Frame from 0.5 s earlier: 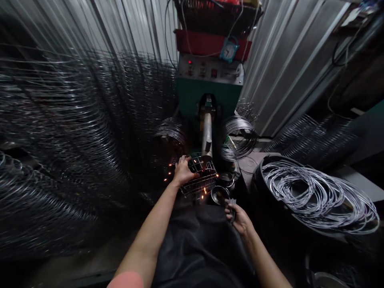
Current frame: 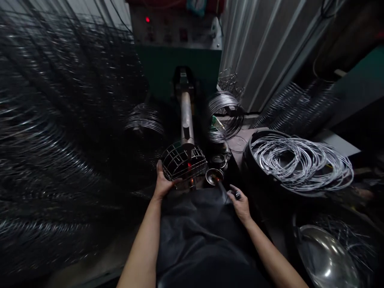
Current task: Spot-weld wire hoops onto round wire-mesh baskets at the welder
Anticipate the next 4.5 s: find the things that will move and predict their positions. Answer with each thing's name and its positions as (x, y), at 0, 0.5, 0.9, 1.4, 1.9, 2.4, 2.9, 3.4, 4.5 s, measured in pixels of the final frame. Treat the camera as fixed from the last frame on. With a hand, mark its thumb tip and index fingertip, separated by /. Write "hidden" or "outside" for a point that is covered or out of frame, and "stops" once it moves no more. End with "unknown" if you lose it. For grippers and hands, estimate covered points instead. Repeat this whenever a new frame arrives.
round wire-mesh basket: (189, 175) (190, 188) (191, 192) (191, 190) (188, 183) (191, 175) (188, 170) (186, 164) (192, 189)
right hand: (227, 193)/(229, 188) (211, 218)/(206, 214) (203, 190)/(200, 190) (203, 199)/(197, 193) (199, 188)/(193, 188) (195, 178)/(193, 178) (199, 174)/(200, 166) (228, 191)/(227, 189) (198, 204)/(197, 204)

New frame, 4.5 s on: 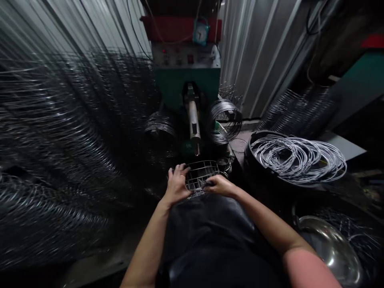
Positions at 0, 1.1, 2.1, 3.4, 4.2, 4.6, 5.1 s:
round wire-mesh basket: (199, 178) (197, 171) (197, 166) (194, 158) (197, 178) (199, 176) (199, 171)
left hand: (192, 190)/(190, 168) (195, 178)/(193, 160) (196, 170)/(193, 154) (186, 169)/(172, 154) (196, 185)/(191, 163) (194, 182)/(190, 162) (195, 176)/(191, 158)
right hand: (204, 190)/(203, 190) (204, 175)/(198, 174) (201, 167)/(198, 166) (234, 177)/(233, 176) (204, 180)/(200, 181) (207, 183)/(197, 176) (206, 176)/(199, 174)

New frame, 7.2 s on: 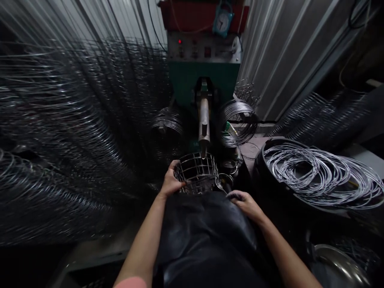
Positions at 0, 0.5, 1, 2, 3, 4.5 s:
round wire-mesh basket: (197, 174) (201, 182) (201, 180) (201, 170) stops
left hand: (190, 181)/(179, 161) (196, 189)/(194, 166) (197, 184)/(198, 162) (201, 171)/(196, 152) (199, 174)/(194, 155) (195, 161)/(198, 160)
right hand: (230, 198)/(225, 197) (206, 193)/(200, 181) (208, 185)/(200, 182) (208, 170)/(206, 159) (222, 215)/(222, 218) (212, 149)/(216, 153)

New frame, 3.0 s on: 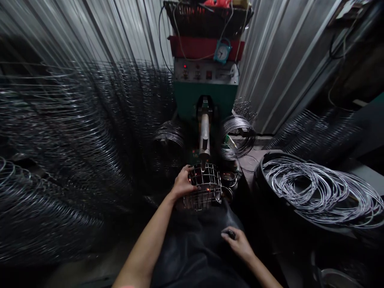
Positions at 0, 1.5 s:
left hand: (198, 188)/(194, 167) (195, 174)/(198, 173)
right hand: (221, 233)/(221, 236) (212, 162)/(216, 166)

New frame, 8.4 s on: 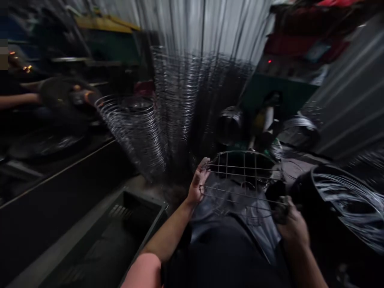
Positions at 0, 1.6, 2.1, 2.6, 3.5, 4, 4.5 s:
round wire-mesh basket: (241, 186) hidden (242, 201) (238, 201) (239, 199) stops
thin wire hoop: hidden outside outside outside (239, 201) stops

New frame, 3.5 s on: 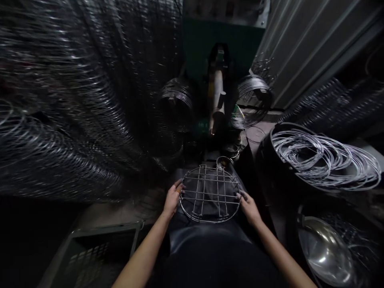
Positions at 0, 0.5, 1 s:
right hand: (238, 191)/(235, 188) (236, 183)/(235, 177) (233, 180)/(232, 176)

